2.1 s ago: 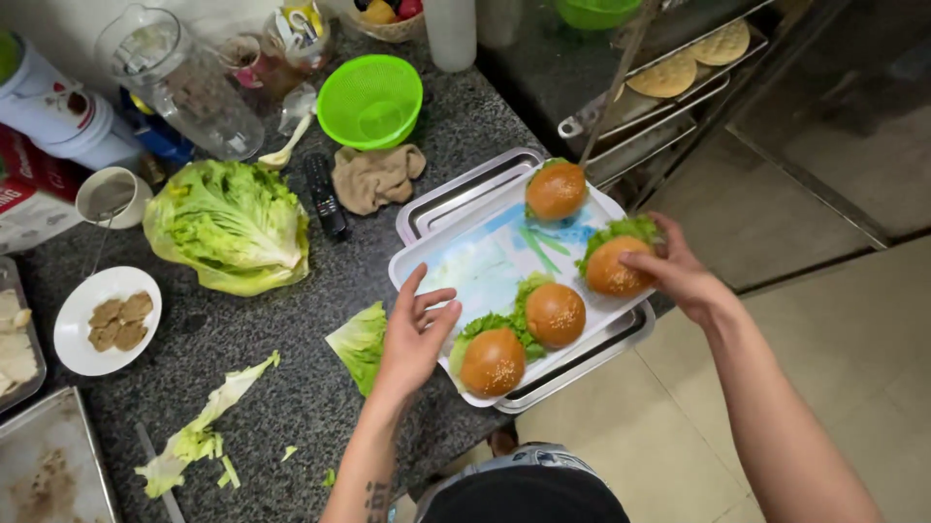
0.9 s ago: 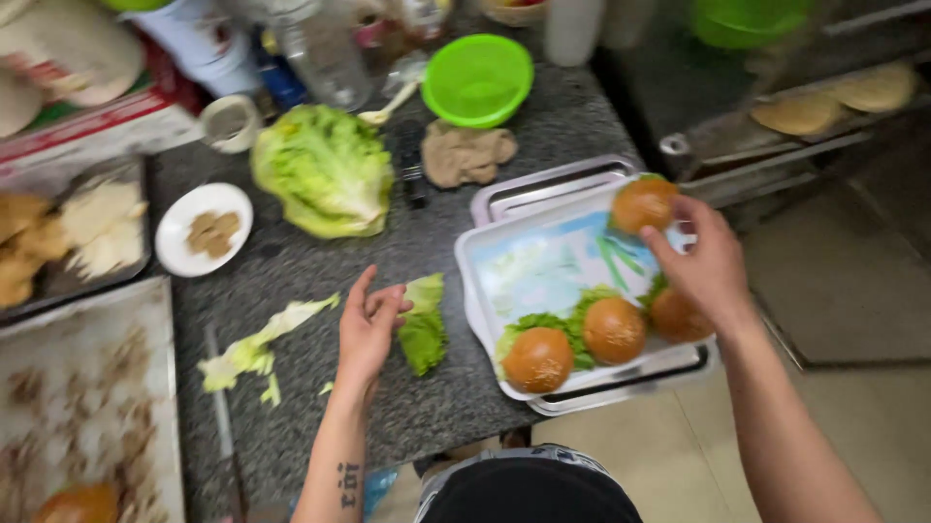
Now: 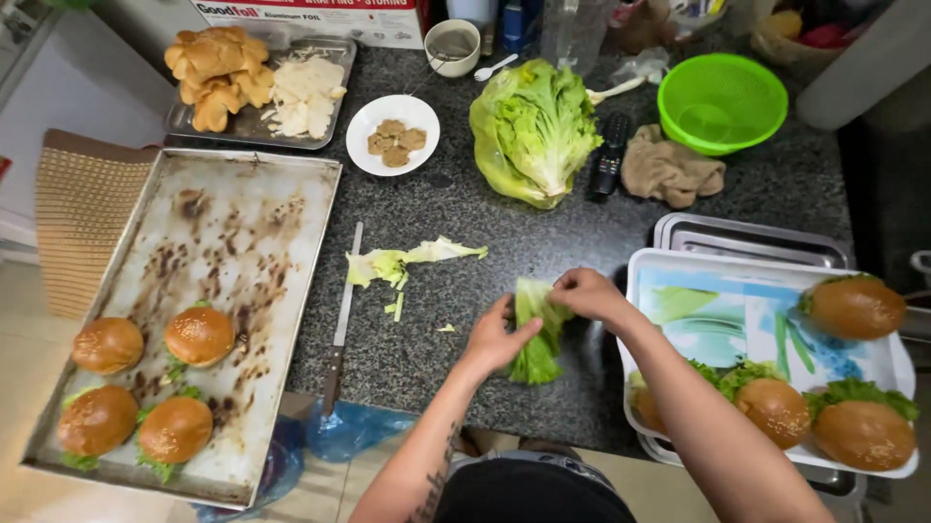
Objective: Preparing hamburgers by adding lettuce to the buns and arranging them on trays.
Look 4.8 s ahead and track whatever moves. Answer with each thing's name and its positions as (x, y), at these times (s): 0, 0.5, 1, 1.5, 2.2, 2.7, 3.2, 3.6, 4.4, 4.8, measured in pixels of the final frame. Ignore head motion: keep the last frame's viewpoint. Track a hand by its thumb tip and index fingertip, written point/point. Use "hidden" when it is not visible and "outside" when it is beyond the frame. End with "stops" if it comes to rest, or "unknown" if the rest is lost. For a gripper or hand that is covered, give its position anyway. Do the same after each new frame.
large lettuce leaf: (535, 333) (521, 308) (478, 299) (457, 300) (455, 299) (450, 303) (450, 302) (451, 304) (490, 301) (534, 292)
long knife with wooden handle: (343, 320) (343, 320) (343, 320) (343, 320) (330, 299) (467, 344) (471, 345) (476, 355) (360, 395) (394, 257)
left hand: (542, 324)/(508, 301) (515, 314)/(511, 293) (469, 292)/(461, 281) (450, 291)/(433, 262) (331, 366)/(315, 346) (464, 421)/(453, 422) (469, 420)/(459, 428) (472, 431)/(462, 440) (365, 409)/(353, 404) (408, 313)/(387, 298)
right hand: (548, 301)/(557, 298) (530, 291)/(548, 279) (498, 295)/(512, 256) (492, 298)/(471, 289) (493, 304)/(476, 291) (483, 304)/(472, 288) (476, 316)/(473, 290) (474, 317)/(472, 291) (475, 305)/(485, 286) (530, 290)/(538, 267)

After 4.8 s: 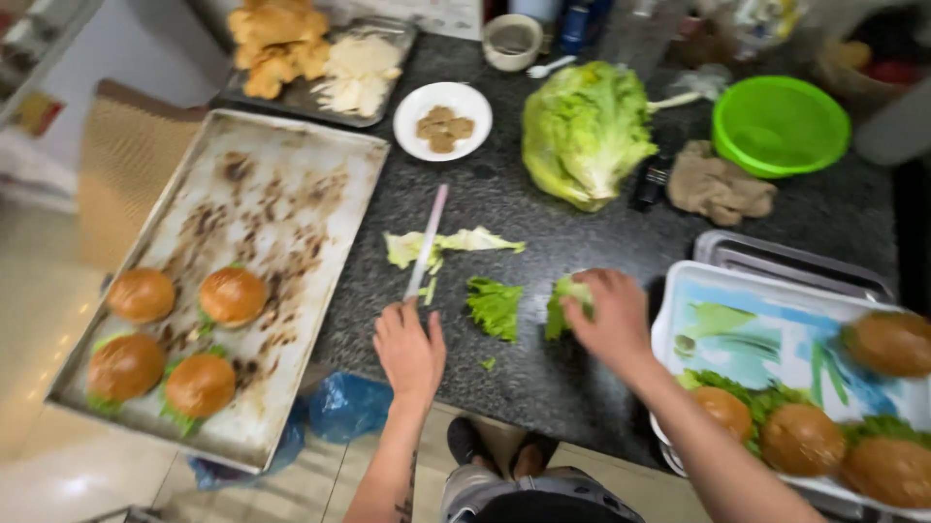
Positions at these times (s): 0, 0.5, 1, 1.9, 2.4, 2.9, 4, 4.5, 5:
oval sesame burger bun: (889, 343) (881, 323) (913, 311) (547, 281) (547, 280) (532, 270) (361, 354) (311, 314) (229, 337)
long knife with wooden handle: (423, 261) (420, 286) stops
small dark lettuce piece: hidden hidden hidden (527, 302) (516, 295) (520, 306) (306, 338) (42, 512) (164, 512)
left hand: (437, 319)/(416, 302) (546, 295)/(538, 272) (567, 299)/(563, 277) (503, 253)/(513, 238) (494, 262)/(495, 253) (523, 321)/(512, 315) (276, 343)/(280, 335) outside outside
right hand: (565, 304)/(573, 282) (867, 326)/outside (848, 319)/outside (537, 306)/(558, 235) (558, 292)/(554, 235) (562, 275)/(552, 229) (422, 336)/(394, 286) (381, 294)/(365, 276) (313, 308)/(311, 287)

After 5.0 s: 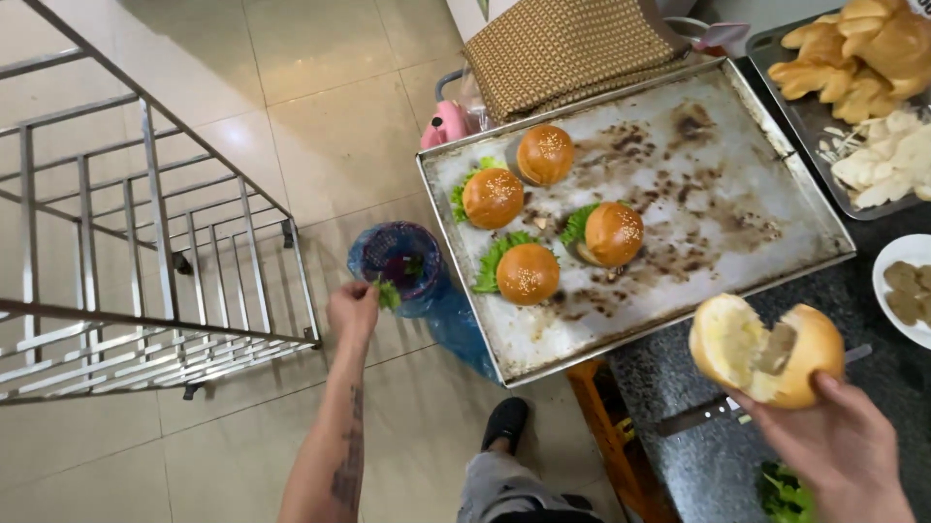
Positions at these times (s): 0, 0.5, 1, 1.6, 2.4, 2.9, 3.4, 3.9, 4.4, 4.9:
oval sesame burger bun: (767, 352) (850, 401) outside outside outside outside outside outside outside outside
frilly green lettuce piece: (786, 493) (786, 493) (786, 493) (834, 492) outside outside outside outside outside outside
left hand: (371, 290)/(369, 290) (365, 212)/(354, 201) (785, 418)/(758, 401) (852, 490)/(839, 466) outside outside outside outside outside outside
right hand: (818, 388)/(787, 341) (914, 448)/(871, 387) outside outside outside outside outside outside outside outside

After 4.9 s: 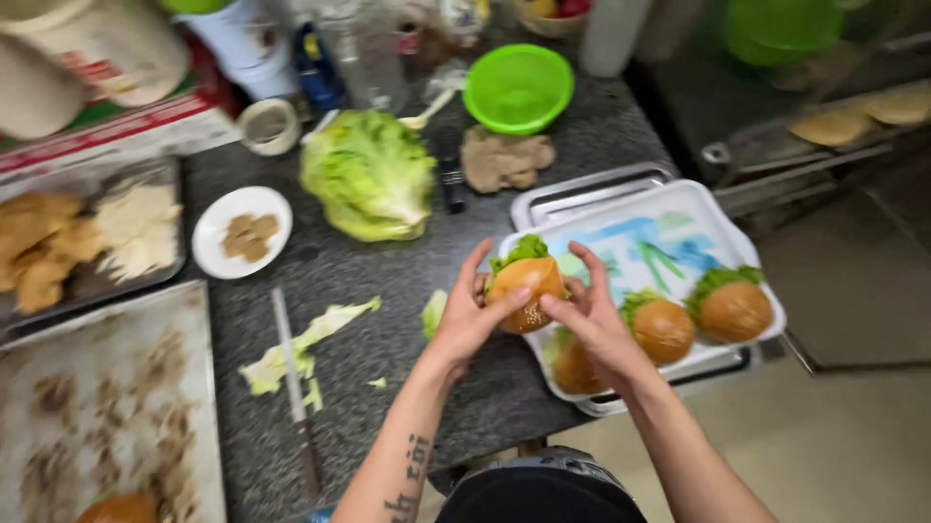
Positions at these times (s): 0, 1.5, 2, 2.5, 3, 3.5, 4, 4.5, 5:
oval sesame burger bun: (525, 291) (593, 281) stops
large lettuce leaf: (433, 312) (433, 312) (450, 321) (439, 340) (348, 377) (316, 403) (271, 394) (226, 491) (185, 505)
frilly green lettuce piece: (521, 253) (592, 250) stops
left hand: (530, 296)/(485, 246) (508, 277)/(493, 256) (300, 414)/(292, 405) (307, 406)/(303, 394) (307, 378)/(305, 367) (258, 405)/(265, 397) (212, 467)/(220, 455) (173, 501)/(177, 488) outside
right hand: (546, 300)/(577, 241) (650, 250)/(654, 230) (446, 299)/(443, 264) (429, 321)/(431, 311) (313, 360)/(309, 344) (286, 386)/(283, 375) (267, 369)/(269, 357) (187, 484)/(183, 451) (160, 491)/(166, 475)

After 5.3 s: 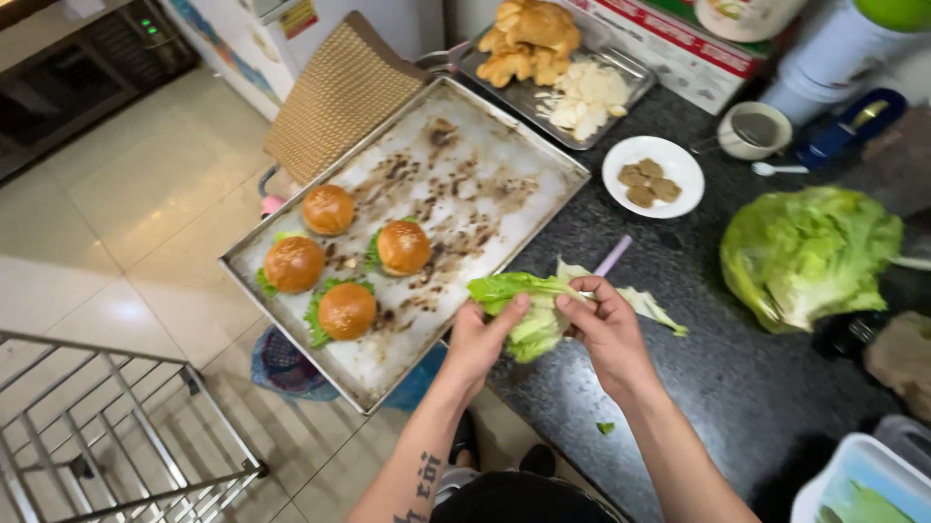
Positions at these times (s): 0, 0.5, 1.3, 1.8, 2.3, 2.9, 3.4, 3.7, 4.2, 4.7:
large lettuce leaf: (525, 309) (616, 328) (672, 372) (666, 355) (665, 356) (657, 361) (660, 382) (663, 371) (667, 335) (652, 321)
long knife with wooden handle: (605, 264) (605, 264) (587, 289) (620, 371) (605, 376) (562, 377) (582, 300) (590, 306) (575, 312) (575, 312)
left hand: (525, 297)/(524, 295) (621, 298)/(609, 302) (551, 344)/(550, 316) (567, 410)/(554, 403) (553, 410)/(539, 405) (513, 411)/(502, 401) (542, 350)/(535, 333) (557, 348)/(549, 319) (680, 356)/(652, 332) (645, 334)/(625, 333)
right hand: (561, 299)/(569, 290) (638, 323)/(638, 316) (668, 360)/(690, 342) (657, 372)/(662, 356) (657, 371)/(659, 352) (657, 372)/(657, 356) (671, 378)/(660, 336) (675, 379)/(678, 371) (655, 364)/(664, 342) (664, 321)/(659, 312)

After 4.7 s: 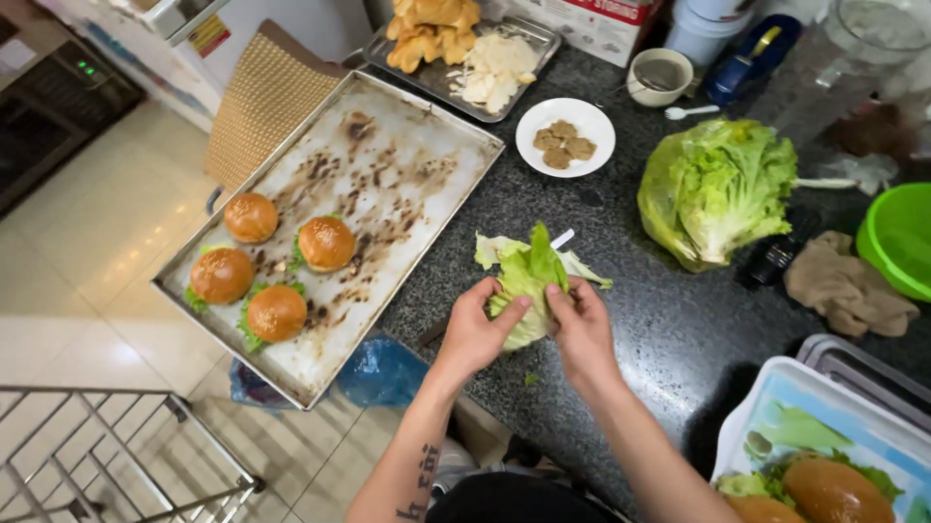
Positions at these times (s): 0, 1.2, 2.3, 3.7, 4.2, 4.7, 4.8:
large lettuce leaf: (529, 286) (173, 298) (258, 232) (366, 231) (364, 233) (351, 235) (334, 236)
round sesame burger bun: (250, 216) (236, 216) (304, 216) (394, 225) (381, 231) (365, 239) (347, 240)
left hand: (529, 300)/(515, 302) (179, 296)/(183, 301) (260, 220)/(261, 219) (361, 265)/(348, 218) (352, 262)/(346, 235) (354, 276)/(352, 277) (340, 279)/(336, 282)
right hand: (553, 285)/(551, 277) (258, 218)/(289, 191) (308, 266)/(340, 194) (393, 271)/(426, 204) (396, 252)/(419, 207) (383, 257)/(403, 206) (369, 255)/(387, 206)

